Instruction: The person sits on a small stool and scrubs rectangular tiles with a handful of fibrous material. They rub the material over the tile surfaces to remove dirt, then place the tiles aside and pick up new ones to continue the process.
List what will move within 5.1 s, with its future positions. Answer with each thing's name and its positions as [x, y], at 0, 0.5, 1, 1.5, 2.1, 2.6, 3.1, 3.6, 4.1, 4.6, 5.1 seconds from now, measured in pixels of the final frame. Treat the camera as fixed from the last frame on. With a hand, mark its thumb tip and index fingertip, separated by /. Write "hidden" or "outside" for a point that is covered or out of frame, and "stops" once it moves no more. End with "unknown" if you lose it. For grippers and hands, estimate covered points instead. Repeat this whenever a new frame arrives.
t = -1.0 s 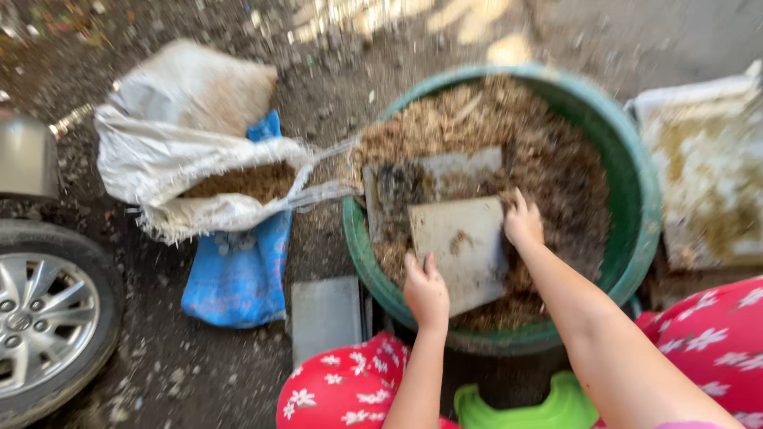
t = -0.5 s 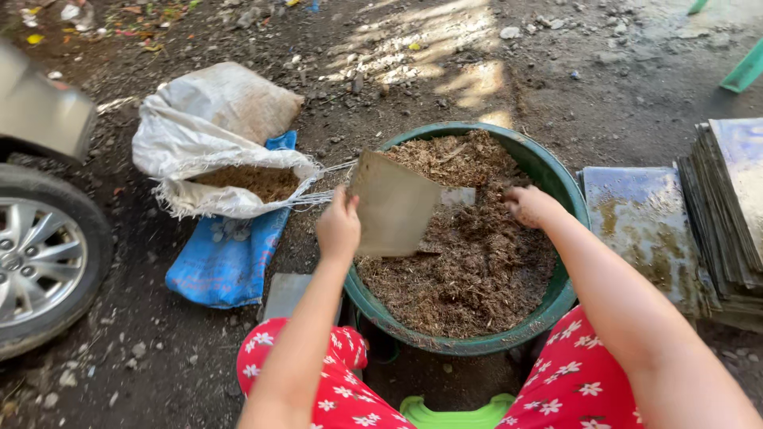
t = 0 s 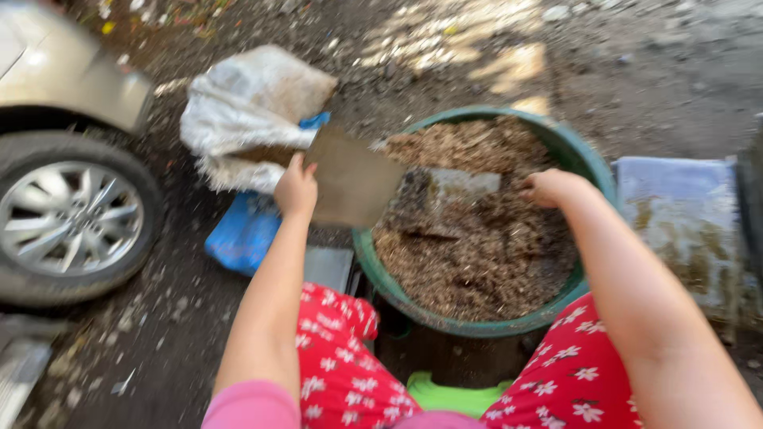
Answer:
smooth grey rectangular tile: [349, 179] [299, 195] [257, 312] [308, 312] [332, 272] stops
dark-stained rectangular tile: [441, 201] [441, 201] [441, 201] [441, 201] [441, 201] [443, 210] [449, 191] [416, 194] [454, 259] [442, 265] [450, 247]
handful of brown fibrous material: hidden hidden hidden hidden hidden hidden hidden [499, 263] [427, 242] [505, 258] [448, 259]
left hand: [311, 164]/[304, 155] [256, 191]/[247, 185] [216, 364]/[228, 359] [272, 345]/[265, 366] [364, 186]/[358, 187] [392, 206]/[375, 215] [407, 188]/[399, 188] [372, 189]/[365, 188] [404, 246]/[398, 245] [404, 270]/[390, 268] [418, 244]/[410, 241]
right hand: [517, 197]/[520, 183] [535, 204]/[541, 185] unknown

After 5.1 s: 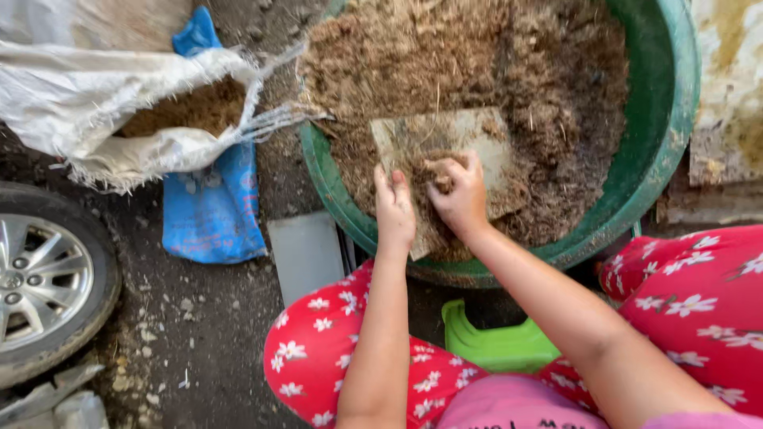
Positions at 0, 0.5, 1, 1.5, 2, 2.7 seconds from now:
handful of brown fibrous material: [442, 175] [433, 161] [472, 118] [423, 121] [401, 147] [457, 163]
left hand: [400, 176]/[387, 165] [388, 180]/[370, 172] [403, 177]/[379, 168] [401, 166]/[378, 157] [383, 168]/[362, 161] [385, 170]/[363, 163]
right hand: [433, 184]/[439, 167] [430, 162]/[435, 151] [437, 128]/[444, 121] [421, 128]/[426, 114] [392, 159]/[393, 142] [446, 167]/[447, 159]

